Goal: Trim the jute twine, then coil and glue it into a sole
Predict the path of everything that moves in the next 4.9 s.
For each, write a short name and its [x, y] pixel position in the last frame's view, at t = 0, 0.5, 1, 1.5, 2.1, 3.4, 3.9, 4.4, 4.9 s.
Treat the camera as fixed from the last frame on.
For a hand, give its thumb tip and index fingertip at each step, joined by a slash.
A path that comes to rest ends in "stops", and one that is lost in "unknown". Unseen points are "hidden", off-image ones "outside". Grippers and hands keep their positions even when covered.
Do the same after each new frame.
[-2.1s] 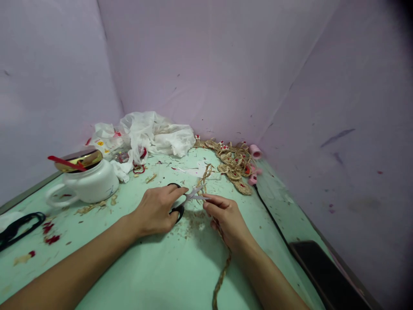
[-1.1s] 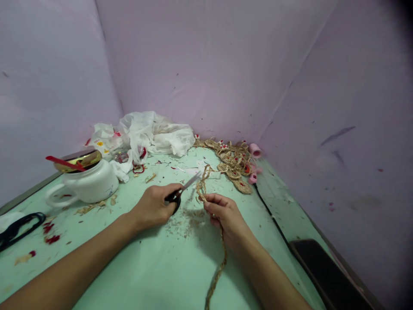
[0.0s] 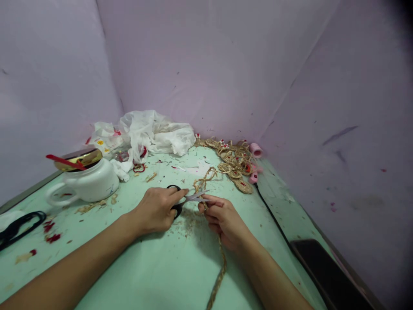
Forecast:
black-handled scissors: [188, 198] [186, 199] [181, 186] [188, 195] [187, 195] [185, 199] [176, 180] [182, 179] [161, 128]
braided jute twine: [205, 204] [204, 204] [206, 197] [205, 194] [207, 195] [208, 203] [204, 199] [187, 219] [187, 209]
left hand: [171, 208]/[187, 193] [172, 208]/[189, 199] [172, 199]/[183, 188] [174, 206]/[188, 188] [172, 205]/[188, 188] [171, 207]/[187, 196] [181, 195]/[181, 184] [178, 187]/[186, 183] [166, 131]/[167, 129]
right hand: [204, 213]/[196, 202] [204, 214]/[195, 202] [208, 201]/[200, 194] [205, 196]/[205, 195] [209, 197]/[202, 191] [205, 203]/[199, 201] [204, 200]/[204, 198] [188, 225]/[179, 223] [189, 227]/[183, 226]

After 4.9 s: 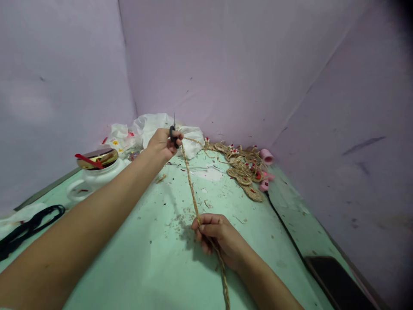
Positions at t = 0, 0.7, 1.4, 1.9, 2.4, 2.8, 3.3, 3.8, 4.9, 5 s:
black-handled scissors: [174, 132] [184, 174] [199, 183] [197, 198] [198, 201] [198, 202] [197, 202] [193, 191] [198, 205] [198, 206]
braided jute twine: [197, 214] [201, 211] [203, 215] [217, 209] [218, 210] [215, 210] [214, 211] [220, 208] [214, 212] [214, 212]
left hand: [178, 134]/[180, 133] [191, 172]/[190, 171] [204, 196]/[200, 185] [187, 211]/[196, 199] [186, 213]/[196, 197] [186, 213]/[198, 198] [182, 213]/[197, 204] [182, 203]/[193, 191] [180, 215]/[198, 202] [179, 215]/[197, 203]
right hand: [199, 232]/[193, 230] [200, 228]/[199, 219] [197, 219]/[203, 215] [215, 210]/[213, 198] [216, 212]/[214, 199] [214, 214]/[211, 204] [212, 215]/[211, 206] [217, 215]/[213, 199] [212, 214]/[207, 208] [212, 214]/[207, 209]

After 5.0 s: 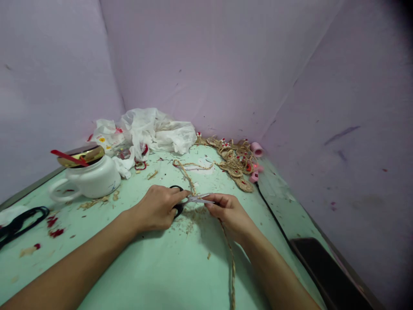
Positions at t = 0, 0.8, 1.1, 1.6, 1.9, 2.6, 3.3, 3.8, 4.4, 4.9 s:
black-handled scissors: [190, 199] [183, 183] [186, 185] [188, 196] [188, 198] [180, 184] [187, 197] [184, 186] [174, 180] [177, 175]
braided jute twine: [205, 203] [210, 200] [208, 197] [204, 200] [203, 203] [205, 204] [205, 202] [204, 200] [198, 209] [192, 210]
left hand: [171, 208]/[189, 196] [174, 195]/[184, 185] [174, 200]/[186, 185] [172, 206]/[189, 193] [171, 207]/[189, 195] [185, 197]/[185, 188] [170, 207]/[189, 194] [172, 198]/[185, 192] [185, 183]/[179, 179] [186, 185]/[181, 175]
right hand: [203, 206]/[199, 201] [207, 194]/[203, 194] [207, 200]/[204, 191] [209, 207]/[197, 198] [208, 208]/[197, 202] [203, 206]/[198, 205] [202, 205]/[196, 205] [203, 204]/[197, 198] [202, 219]/[194, 197] [198, 222]/[186, 212]

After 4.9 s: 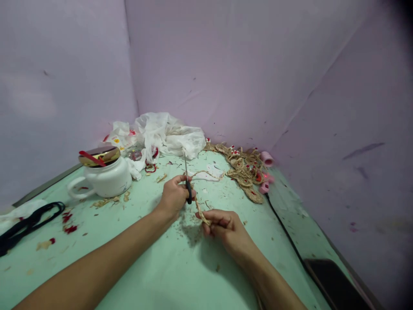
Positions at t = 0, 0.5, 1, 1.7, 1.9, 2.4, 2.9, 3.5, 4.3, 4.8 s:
black-handled scissors: [188, 180] [190, 180] [189, 179] [199, 201] [199, 203] [197, 195] [194, 189] [195, 197] [188, 181] [182, 180]
braided jute twine: [203, 217] [202, 210] [212, 203] [217, 205] [216, 206] [215, 204] [219, 200] [220, 201] [217, 200] [195, 229]
left hand: [197, 191]/[191, 180] [201, 193]/[194, 181] [193, 195]/[193, 184] [185, 213]/[198, 200] [184, 214]/[198, 200] [185, 207]/[197, 203] [185, 200]/[194, 194] [181, 207]/[194, 194] [193, 195]/[193, 186] [193, 187]/[188, 178]
right hand: [208, 231]/[196, 219] [197, 213]/[196, 218] [213, 207]/[213, 208] [216, 209]/[211, 202] [215, 210]/[210, 204] [215, 209]/[214, 206] [220, 202]/[218, 199] [221, 202]/[217, 198] [219, 203]/[215, 198] [198, 239]/[197, 231]

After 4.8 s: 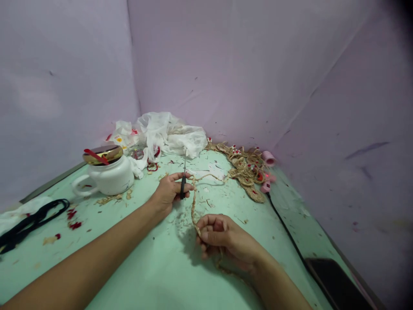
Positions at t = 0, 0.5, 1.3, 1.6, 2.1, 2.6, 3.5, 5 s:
black-handled scissors: [184, 179] [190, 180] [189, 179] [185, 175] [189, 179] [202, 199] [199, 196] [196, 194]
braided jute twine: [196, 226] [199, 226] [209, 210] [207, 210] [211, 203] [219, 200] stops
left hand: [195, 186]/[190, 177] [201, 188]/[195, 176] [197, 187]/[193, 174] [195, 184]/[189, 172] [199, 185]/[192, 175] [189, 210]/[201, 192] [185, 205]/[199, 199] [180, 205]/[197, 192]
right hand: [200, 236]/[198, 229] [197, 238]/[201, 228] [207, 211]/[201, 205] [204, 216]/[200, 210] [209, 206]/[207, 205] [220, 203]/[217, 201] [219, 205]/[216, 202] [218, 208]/[211, 197]

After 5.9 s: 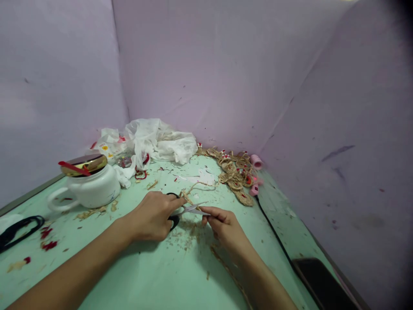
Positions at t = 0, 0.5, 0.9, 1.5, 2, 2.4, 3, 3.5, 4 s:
black-handled scissors: [185, 209] [184, 202] [186, 200] [188, 206] [185, 198] [190, 203] [189, 207] [188, 210] [181, 193]
braided jute twine: [201, 211] [203, 208] [207, 206] [204, 211] [207, 214] [208, 206] [206, 207] [206, 210] [206, 213]
left hand: [168, 219]/[187, 204] [168, 210]/[180, 208] [171, 213]/[188, 199] [173, 217]/[190, 200] [174, 209]/[186, 203] [175, 216]/[189, 200] [174, 220]/[191, 202] [170, 219]/[188, 207] [171, 206]/[181, 199]
right hand: [207, 219]/[196, 209] [207, 219]/[200, 210] [208, 206]/[205, 207] [204, 211]/[202, 210] [204, 210]/[203, 208] [208, 207]/[205, 206] [207, 211]/[201, 205] [206, 212]/[201, 211] [206, 216]/[206, 214]

